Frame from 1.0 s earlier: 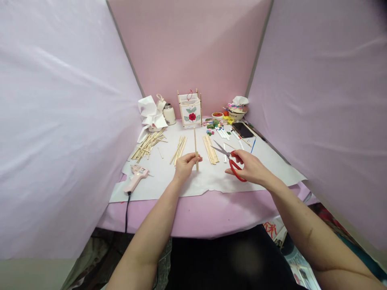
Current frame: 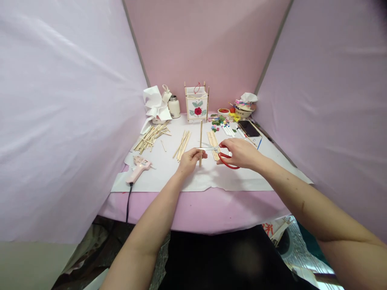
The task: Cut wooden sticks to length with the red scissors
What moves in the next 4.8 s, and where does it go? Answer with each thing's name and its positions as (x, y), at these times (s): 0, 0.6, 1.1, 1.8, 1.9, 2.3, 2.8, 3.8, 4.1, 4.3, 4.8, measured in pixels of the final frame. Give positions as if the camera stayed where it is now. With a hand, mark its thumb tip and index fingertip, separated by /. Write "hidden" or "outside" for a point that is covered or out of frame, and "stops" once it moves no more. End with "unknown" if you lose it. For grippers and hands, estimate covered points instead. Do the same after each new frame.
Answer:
red-handled scissors: (220, 154) (217, 154) (217, 153) (219, 152) (219, 152) (221, 154) (224, 160) (224, 163) (227, 164) (229, 164) (226, 163)
long wooden stick: (201, 144) (202, 145) (201, 145) (201, 143) (201, 141) (203, 142) (211, 149) (205, 150) (211, 156) (211, 157) (208, 151)
left hand: (202, 153)/(205, 154) (202, 154)/(205, 155) (202, 154)/(205, 154) (202, 152)/(204, 153) (202, 151)/(204, 154) (203, 149)/(203, 156) (211, 157)/(208, 164) (205, 155)/(207, 162) (213, 156)/(211, 165) (212, 162)/(208, 168) (209, 156)/(209, 161)
right hand: (217, 161)/(221, 148) (215, 161)/(218, 149) (214, 160)/(221, 150) (217, 157)/(227, 155) (217, 158)/(227, 156) (218, 161)/(230, 159) (221, 167)/(231, 164) (217, 168)/(229, 169) (222, 169)/(232, 168) (225, 170)/(234, 169) (221, 167)/(231, 169)

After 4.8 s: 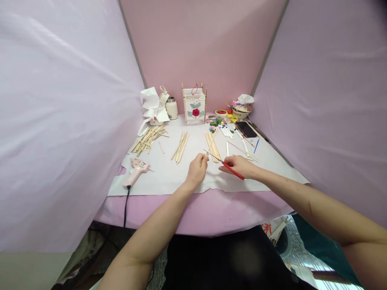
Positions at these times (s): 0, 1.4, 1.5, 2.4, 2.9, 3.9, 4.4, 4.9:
long wooden stick: (207, 153) (206, 153) (205, 153) (211, 159) (211, 157) (206, 154) (208, 161) (204, 156)

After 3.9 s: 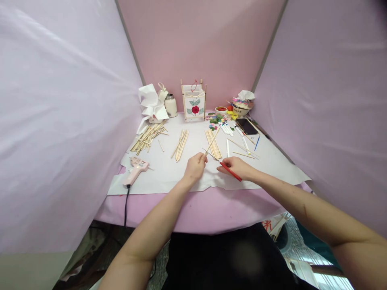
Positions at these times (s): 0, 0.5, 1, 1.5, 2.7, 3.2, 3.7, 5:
red-handled scissors: (223, 165) (227, 166) (222, 166) (227, 166) (266, 154) (265, 151) (271, 156) (271, 156)
long wooden stick: (206, 152) (208, 159) (204, 153) (211, 159) (209, 150) (210, 148) (188, 136) (184, 136)
left hand: (205, 156)/(207, 163) (210, 160)/(207, 165) (204, 156)/(206, 162) (213, 159)/(213, 167) (208, 155)/(209, 162) (206, 155)/(209, 157) (194, 147)/(196, 148) (194, 151)/(193, 149)
right hand: (218, 169)/(228, 171) (223, 171)/(233, 171) (217, 169)/(228, 171) (223, 171)/(232, 171) (268, 159)/(273, 158) (260, 155)/(260, 150) (247, 162)/(242, 160) (253, 162)/(251, 157)

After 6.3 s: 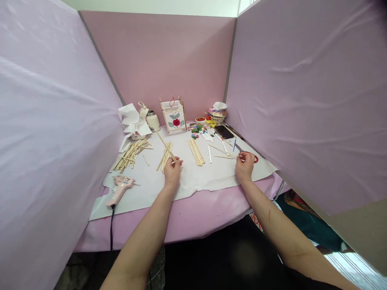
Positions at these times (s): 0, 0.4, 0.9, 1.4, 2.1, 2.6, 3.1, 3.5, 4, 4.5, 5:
long wooden stick: (169, 151) (169, 151) (166, 150) (168, 150) (188, 150) (186, 159) (185, 160) (184, 161) (176, 158) (161, 149) (156, 148)
left hand: (180, 161)/(179, 159) (180, 161)/(179, 159) (178, 160)/(177, 159) (179, 161)/(179, 159) (195, 165)/(196, 162) (190, 162)/(189, 157) (189, 163)/(188, 157) (187, 163)/(186, 158) (179, 159)/(176, 154) (172, 156)/(166, 152) (167, 155)/(161, 152)
right hand: (240, 158)/(239, 155) (237, 156)/(238, 156) (228, 158)/(227, 156) (221, 152)/(220, 154) (190, 158)/(190, 161) (225, 149)/(224, 147) (251, 157)/(254, 157) (251, 157)/(254, 158) (249, 153)/(252, 153) (226, 157)/(222, 154) (213, 157)/(210, 160)

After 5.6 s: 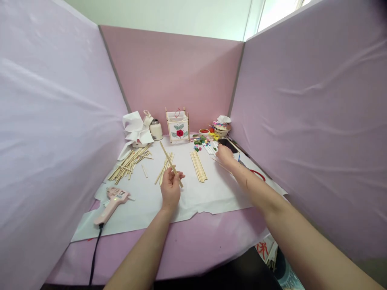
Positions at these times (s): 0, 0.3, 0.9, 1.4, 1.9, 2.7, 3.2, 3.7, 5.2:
long wooden stick: (171, 164) (175, 167) (188, 159) (187, 167) (191, 168) (196, 170) (196, 169) (186, 167) (191, 165)
left hand: (180, 173)/(176, 168) (181, 174)/(179, 169) (190, 180)/(189, 177) (190, 181)/(193, 180) (193, 183)/(196, 183) (193, 184)/(198, 183) (194, 184)/(198, 182) (194, 181)/(194, 181) (193, 184)/(196, 184)
right hand: (219, 153)/(219, 150) (204, 154)/(204, 152) (189, 175)/(189, 177) (190, 176)/(189, 178) (194, 173)/(190, 172) (194, 174)/(194, 176) (195, 174)/(194, 176) (199, 167)/(200, 174) (192, 176)/(191, 180)

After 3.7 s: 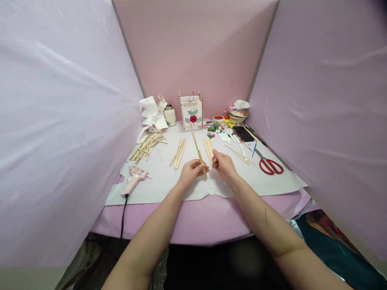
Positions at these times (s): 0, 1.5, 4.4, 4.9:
long wooden stick: (198, 151) (204, 150) (242, 143) (239, 146)
right hand: (212, 151)/(212, 159) (204, 160)/(203, 163) (235, 149)/(238, 152) (233, 150)/(238, 155)

